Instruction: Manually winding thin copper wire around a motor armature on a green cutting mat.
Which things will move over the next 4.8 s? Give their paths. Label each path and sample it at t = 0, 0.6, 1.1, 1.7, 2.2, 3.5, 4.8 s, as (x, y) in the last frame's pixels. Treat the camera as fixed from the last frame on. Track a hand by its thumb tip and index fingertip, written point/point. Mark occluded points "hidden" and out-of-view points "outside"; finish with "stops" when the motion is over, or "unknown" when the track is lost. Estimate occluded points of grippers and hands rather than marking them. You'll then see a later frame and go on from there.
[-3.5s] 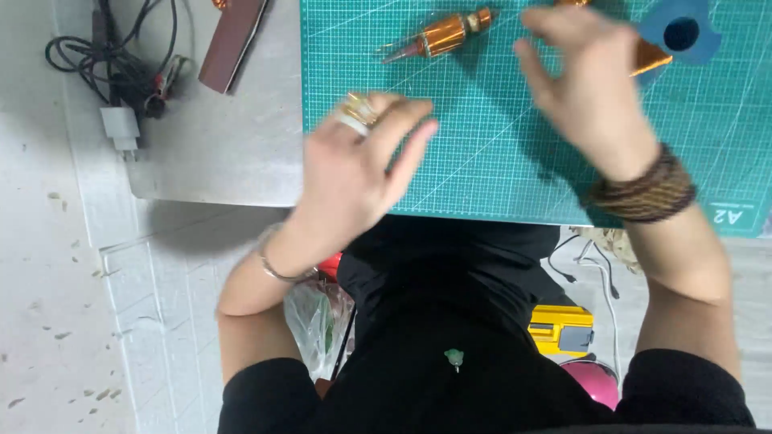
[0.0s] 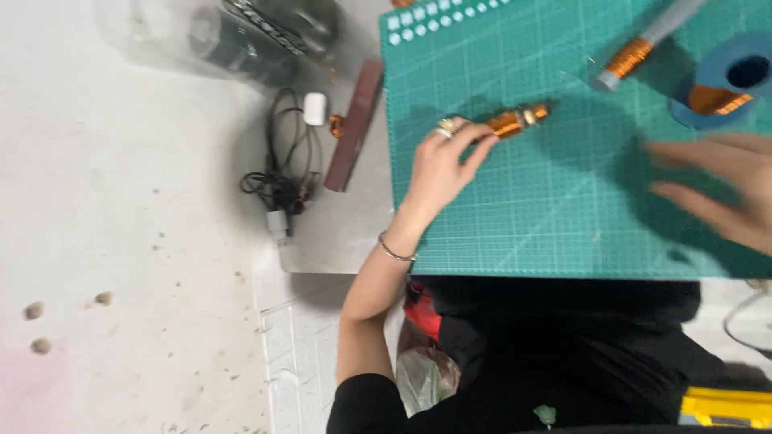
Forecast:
thin copper wire strand: hidden hidden hidden (565, 129) (564, 178) (622, 144) (646, 120)
left hand: (492, 140)/(492, 136) (489, 128)/(489, 129) (481, 124)/(483, 124) (482, 125)/(483, 116) (482, 125)/(481, 116) (511, 130)/(509, 103) (507, 137)/(510, 108)
right hand: (657, 187)/(649, 145) (571, 136)/(563, 149) (540, 166)/(522, 200) (670, 137)/(667, 53) (600, 213)/(638, 234) (633, 152)/(695, 173) (680, 118)/(730, 154)

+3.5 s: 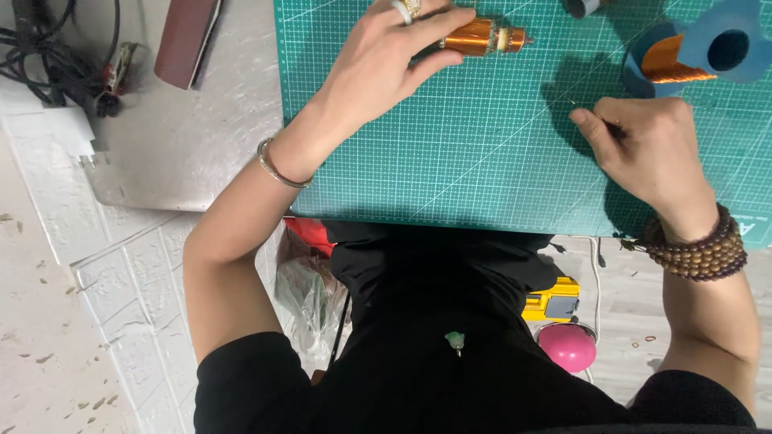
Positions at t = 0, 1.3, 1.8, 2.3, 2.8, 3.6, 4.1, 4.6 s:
copper-wound motor armature: (470, 36) (466, 40) (467, 41) (466, 46) (466, 44) (459, 41) (453, 54) (454, 55)
thin copper wire strand: (567, 100) (604, 79) (602, 79) (610, 79) (611, 78) (611, 175) (741, 141) (557, 94)
left hand: (459, 53)/(468, 12) (452, 63)/(466, 20) (452, 61)/(468, 18) (452, 63)/(466, 20) (450, 64)/(464, 23) (445, 63)/(459, 15) (441, 62)/(449, 17) (442, 66)/(447, 18)
right hand: (575, 113)/(622, 150) (637, 87)/(663, 140) (630, 85)/(658, 138) (644, 86)/(672, 141) (643, 82)/(674, 135) (660, 233)/(640, 169) outside (554, 106)/(562, 75)

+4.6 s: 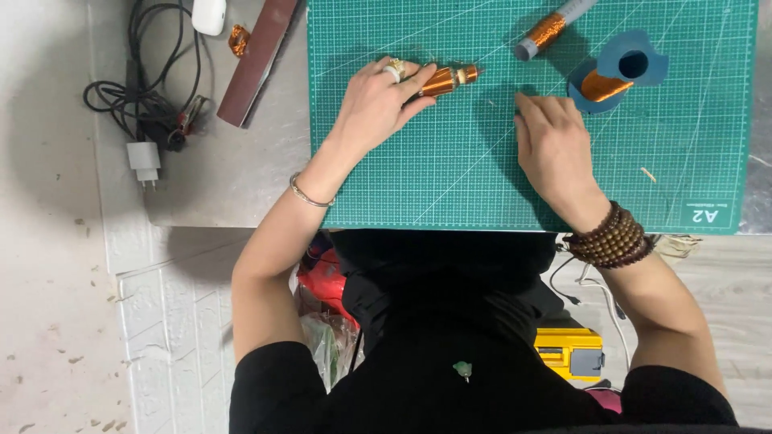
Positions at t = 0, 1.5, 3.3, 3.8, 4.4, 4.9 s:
copper-wound motor armature: (438, 82) (438, 133) stops
thin copper wire strand: (519, 108) (726, 247) (519, 186) (497, 170) (590, 251) (559, 291)
left hand: (432, 99)/(432, 65) (655, 274)/(694, 230) (280, 167)/(284, 173) (252, 147)/(258, 157) (500, 253)/(503, 244) (553, 306)/(552, 293)
right hand: (518, 117)/(519, 95) (757, 265)/(748, 261) unknown

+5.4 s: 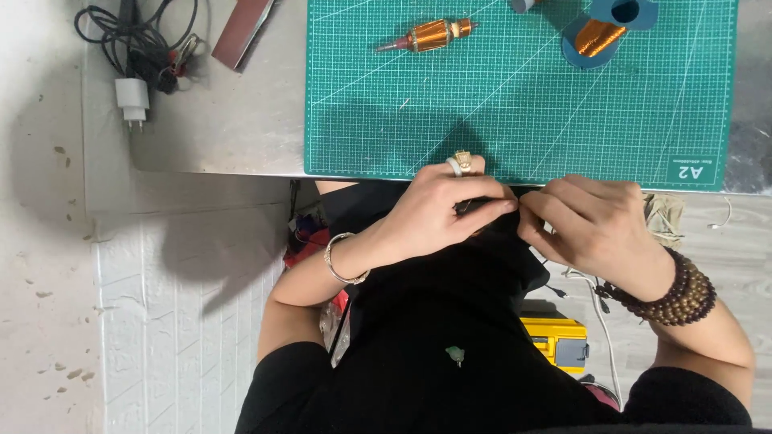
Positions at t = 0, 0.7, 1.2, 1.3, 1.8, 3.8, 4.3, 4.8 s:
thin copper wire strand: (519, 203) (504, 199) (459, 223) (456, 221) (464, 217) (571, 168) (556, 195) (506, 187)
left hand: (510, 206)/(513, 203) (411, 212)/(413, 208) (441, 214)/(443, 208) (450, 214)/(451, 216) (456, 216)/(455, 213) (431, 165)/(436, 146) (518, 207)/(531, 184) (460, 174)/(468, 175)
right hand: (522, 201)/(532, 209) (647, 159)/(641, 171) (493, 231)/(489, 195) (469, 225)/(460, 214) (476, 214)/(469, 212) (698, 196)/(696, 192) (568, 205)/(571, 205) (548, 195)/(546, 192)

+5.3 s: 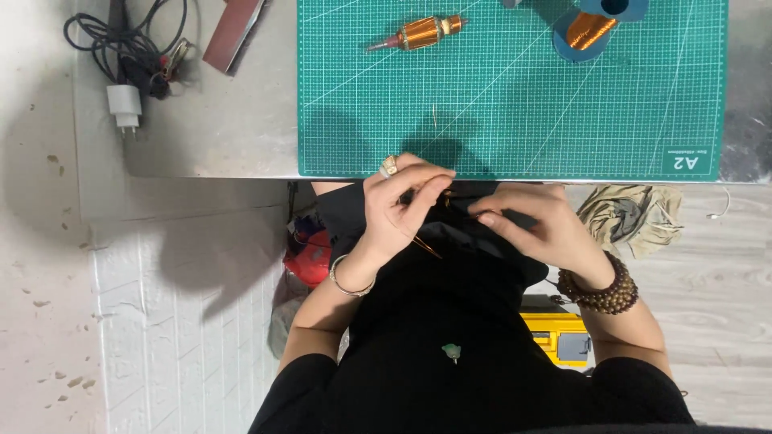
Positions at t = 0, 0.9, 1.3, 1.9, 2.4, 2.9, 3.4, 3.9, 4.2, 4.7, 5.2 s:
thin copper wire strand: (440, 223) (448, 203) (433, 218) (440, 197) (425, 228) (410, 208) (408, 196) (421, 204) (420, 187) (425, 159) (424, 133)
left hand: (444, 175)/(451, 174) (252, 212)/(266, 220) (313, 209)/(299, 182) (285, 207)/(315, 219) (374, 208)/(394, 220) (373, 215)/(386, 221) (323, 231)/(337, 238) (357, 214)/(327, 244) (371, 196)/(356, 214) (413, 133)/(401, 160) (439, 94)/(442, 108)
right hand: (482, 215)/(473, 212) (689, 192)/(684, 201) unknown

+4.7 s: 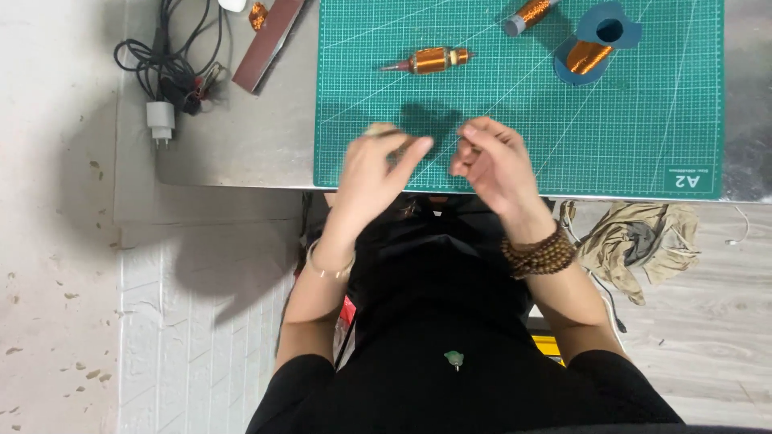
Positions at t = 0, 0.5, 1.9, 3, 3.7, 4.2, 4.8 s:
thin copper wire strand: (437, 169) (437, 145) (393, 212) (425, 201) (446, 199) (429, 203) hidden
left hand: (426, 143)/(414, 169) (451, 109)/(454, 122) (355, 143)/(383, 151) (417, 211)/(411, 165) (447, 208)/(448, 197) (380, 167)/(386, 159) (376, 198)/(358, 212)
right hand: (465, 130)/(462, 133) (441, 150)/(437, 153) (395, 221)/(391, 213) (436, 190)/(433, 192) (442, 196)/(444, 201) (476, 191)/(469, 194) (715, 43)/(702, 46)

